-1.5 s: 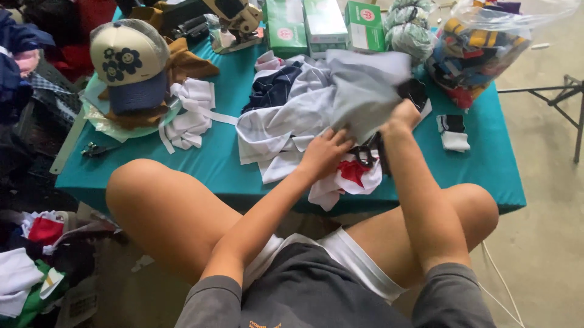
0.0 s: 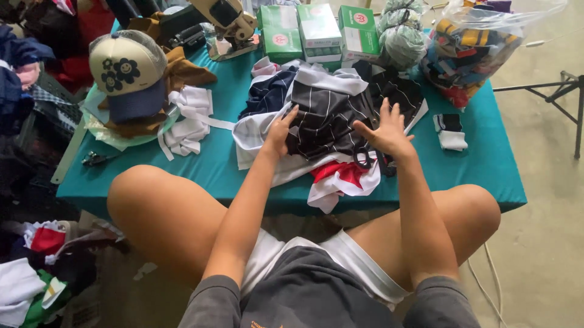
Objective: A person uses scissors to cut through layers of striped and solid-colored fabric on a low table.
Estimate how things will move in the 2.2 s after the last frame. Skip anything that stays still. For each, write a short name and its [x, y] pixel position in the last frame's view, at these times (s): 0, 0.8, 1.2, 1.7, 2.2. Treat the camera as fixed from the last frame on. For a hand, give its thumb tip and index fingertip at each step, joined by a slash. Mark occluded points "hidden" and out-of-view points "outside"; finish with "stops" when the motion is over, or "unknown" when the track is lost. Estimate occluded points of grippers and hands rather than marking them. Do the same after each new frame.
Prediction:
black pinstriped fabric: [330, 117] [328, 118] [316, 103] [312, 109] [314, 111]
left hand: [300, 105]/[302, 107] [313, 95]/[325, 70] [288, 41]/[259, 12] [288, 108]/[264, 100] [293, 111]/[290, 92]
right hand: [352, 123]/[385, 100] [322, 140]/[349, 102] [339, 125]/[342, 106] [357, 129]/[364, 110] [330, 99]/[327, 78]

